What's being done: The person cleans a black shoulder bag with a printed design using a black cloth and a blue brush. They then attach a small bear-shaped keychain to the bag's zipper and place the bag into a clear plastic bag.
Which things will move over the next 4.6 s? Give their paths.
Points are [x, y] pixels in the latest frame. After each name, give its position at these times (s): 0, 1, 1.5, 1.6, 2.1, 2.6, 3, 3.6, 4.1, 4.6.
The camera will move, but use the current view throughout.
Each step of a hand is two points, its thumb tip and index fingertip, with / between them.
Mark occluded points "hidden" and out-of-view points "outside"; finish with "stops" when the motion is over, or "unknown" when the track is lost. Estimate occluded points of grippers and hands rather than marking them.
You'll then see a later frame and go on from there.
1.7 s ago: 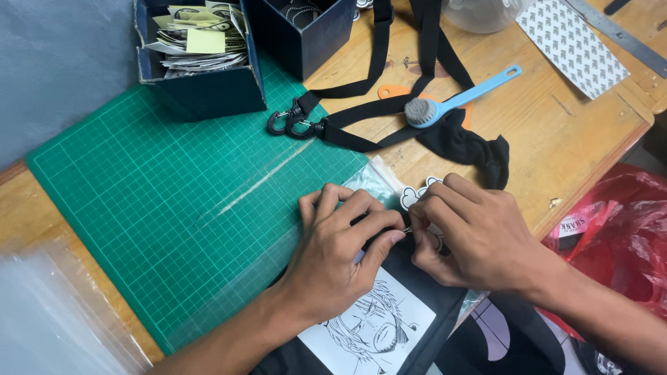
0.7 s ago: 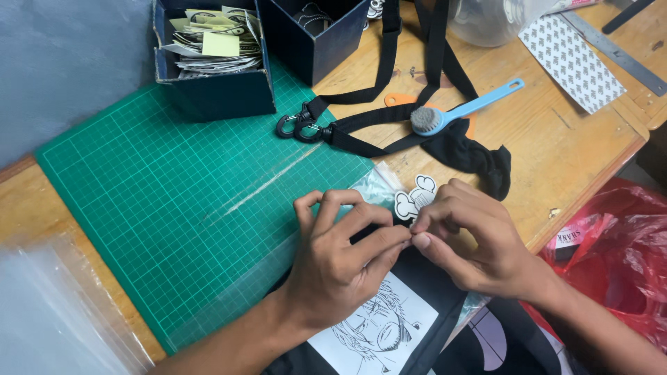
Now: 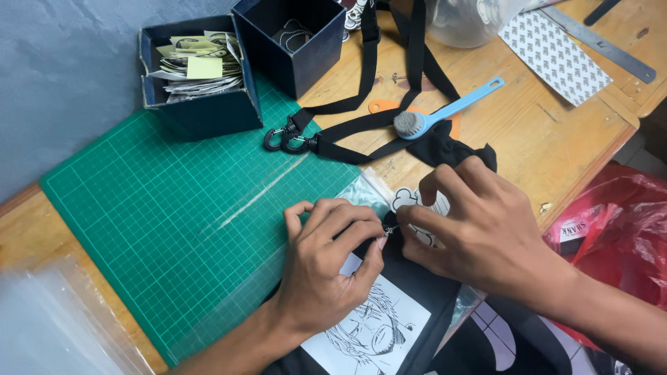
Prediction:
black zip bag with Shanks print: [370, 318] [383, 313] [385, 315] [385, 315] [385, 315] [376, 308] [362, 302] [354, 301] [352, 298] [342, 308]
bear-shaped keychain tag: [422, 214] [423, 208] [423, 207] [423, 207] [423, 207] [423, 207] [392, 182] [364, 180] [328, 171] [328, 171]
black shoulder strap with clips: [415, 78] [415, 78] [415, 78] [415, 78] [415, 78] [411, 47] [422, 58] [441, 73] [444, 75] [433, 73]
right hand: [398, 218]/[409, 216] [413, 226]/[408, 211] [182, 304]/[116, 346] [146, 338]/[88, 339] [274, 174]/[266, 142] [337, 130]/[334, 115] [371, 146]/[368, 142] [406, 218]/[411, 214] [370, 182]/[386, 180] [364, 196]/[372, 179]

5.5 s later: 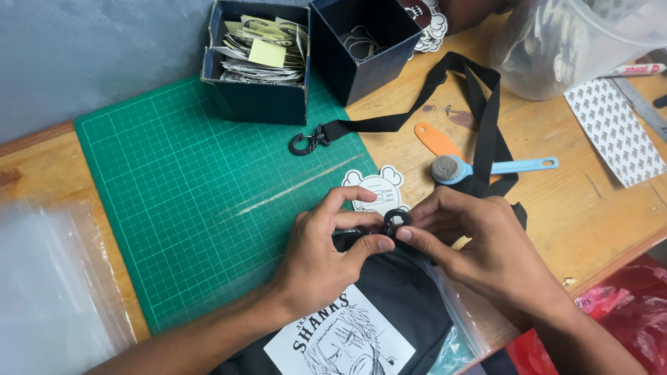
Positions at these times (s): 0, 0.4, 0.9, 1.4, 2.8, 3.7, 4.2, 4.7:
black zip bag with Shanks print: [342, 328] [338, 333] [337, 333] [336, 334] [335, 339] [334, 340] [328, 349] [327, 362]
left hand: [394, 242]/[374, 206] [398, 243]/[392, 213] [402, 246]/[392, 198] [404, 250]/[392, 196] [403, 262]/[397, 228] [404, 262]/[393, 241] [407, 258]/[395, 222] [416, 297]/[412, 310]
right hand: [400, 236]/[409, 230] [398, 235]/[395, 222] [406, 235]/[402, 225] [418, 242]/[432, 223] [420, 243]/[449, 218] [406, 250]/[409, 233] [427, 247]/[415, 227] [345, 166]/[338, 138]

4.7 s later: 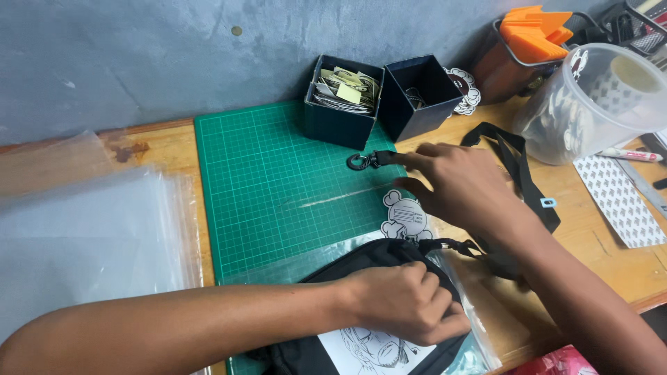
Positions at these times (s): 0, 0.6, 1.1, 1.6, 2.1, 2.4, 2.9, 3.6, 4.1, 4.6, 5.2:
black zip bag with Shanks print: [365, 339] [385, 291] [375, 331] [362, 343] [331, 335] [338, 333] [329, 324] [320, 323] [337, 324] [361, 316] [360, 297]
black shoulder strap with clips: [521, 182] [422, 198] [403, 201] [383, 186] [381, 186] [379, 181] [354, 174] [343, 176] [366, 172] [454, 182] [444, 202]
left hand: [446, 298]/[441, 310] [410, 314]/[399, 328] [414, 357]/[412, 374] [281, 355]/[263, 336] [240, 329]/[256, 295] [254, 318]/[248, 284] [261, 308]/[257, 297] [252, 310]/[252, 295] [262, 316]/[250, 300] outside/[192, 345] [330, 337]/[339, 303]
right hand: [397, 185]/[394, 165] [268, 229]/[210, 219] [234, 248]/[164, 254] [292, 330]/[294, 291] [278, 291]/[294, 253] [282, 282]/[256, 252] [259, 297]/[239, 281] [276, 301]/[261, 299] [287, 293]/[251, 263] [333, 268]/[345, 252] [370, 324]/[337, 294]

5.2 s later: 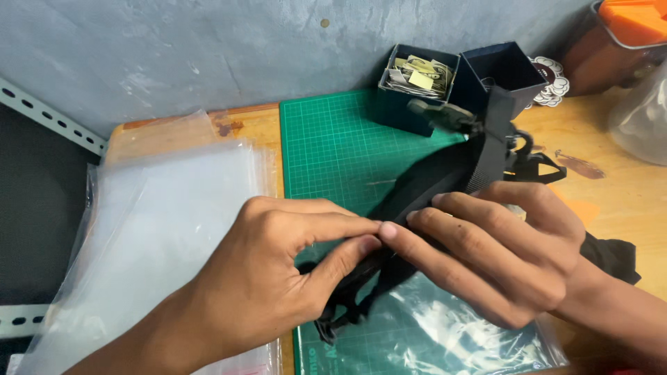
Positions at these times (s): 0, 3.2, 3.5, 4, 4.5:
black zip bag with Shanks print: [412, 224] [338, 206] [350, 235] [325, 226] [301, 207]
black shoulder strap with clips: [495, 141] hidden [295, 193] [313, 198] [367, 132]
left hand: [384, 251]/[393, 231] [304, 162]/[304, 170] [334, 166]/[305, 194] [299, 164]/[293, 184] [292, 164]/[297, 180]

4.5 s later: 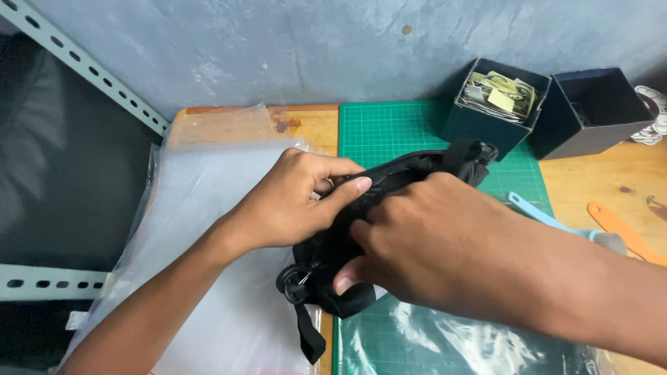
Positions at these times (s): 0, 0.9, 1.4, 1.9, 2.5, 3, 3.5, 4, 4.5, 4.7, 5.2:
black zip bag with Shanks print: [365, 224] [386, 220] [421, 253] [442, 223] [442, 202] [434, 241] [426, 204] [415, 195] [410, 199] stops
black shoulder strap with clips: [459, 161] [455, 165] [463, 224] [456, 220] [448, 216] hidden hidden hidden hidden hidden hidden
black cloth: outside outside outside outside hidden hidden [649, 285] [575, 323] [598, 285] [477, 297] [466, 343]
left hand: [366, 181]/[364, 196] [336, 275]/[340, 235] [382, 311]/[384, 312] [406, 290]/[448, 239] [421, 251]/[397, 142] [393, 175]/[366, 174] [405, 174]/[400, 145] [451, 284]/[487, 229] [433, 370]/[478, 251] outside/[469, 238] [442, 351]/[460, 231]
right hand: [337, 282]/[399, 256] [471, 242]/[460, 203] [506, 241]/[516, 213] [493, 277]/[475, 250] [513, 239]/[518, 228] [518, 201]/[513, 183] [640, 288]/outside [585, 360]/[587, 336] [578, 315]/[585, 299] [473, 319]/[476, 302] [473, 367]/[481, 359]

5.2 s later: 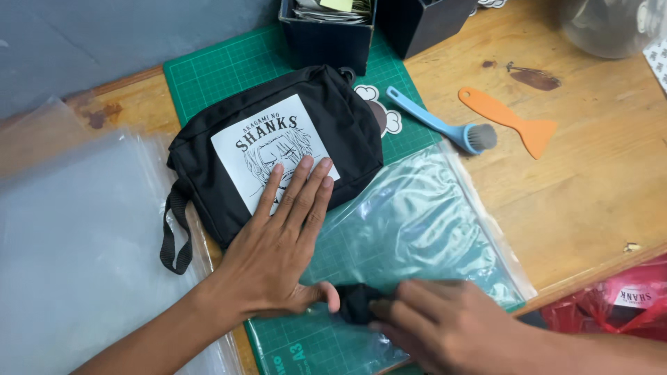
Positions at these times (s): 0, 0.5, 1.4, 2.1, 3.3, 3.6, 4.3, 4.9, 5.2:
black zip bag with Shanks print: [274, 156] [274, 156] [286, 170] [365, 206] [474, 262] [513, 233] [475, 218] [370, 210] [359, 199]
black cloth: [360, 303] [527, 140] [564, 114] stops
left hand: [349, 313]/[332, 177] [347, 282]/[329, 176] [206, 126]/[205, 126] [292, 267]/[245, 193] [432, 237]/[412, 193] [367, 212]/[371, 195] [401, 203]/[415, 177] [260, 153]/[275, 155] [235, 140]/[256, 129]
right hand: [383, 314]/[390, 301] [538, 148]/[553, 144] [396, 95]/[393, 76] [478, 164]/[452, 179] [500, 239]/[495, 201] [550, 200]/[539, 164] [516, 197]/[509, 158] [536, 223]/[490, 170] [535, 198]/[528, 157]

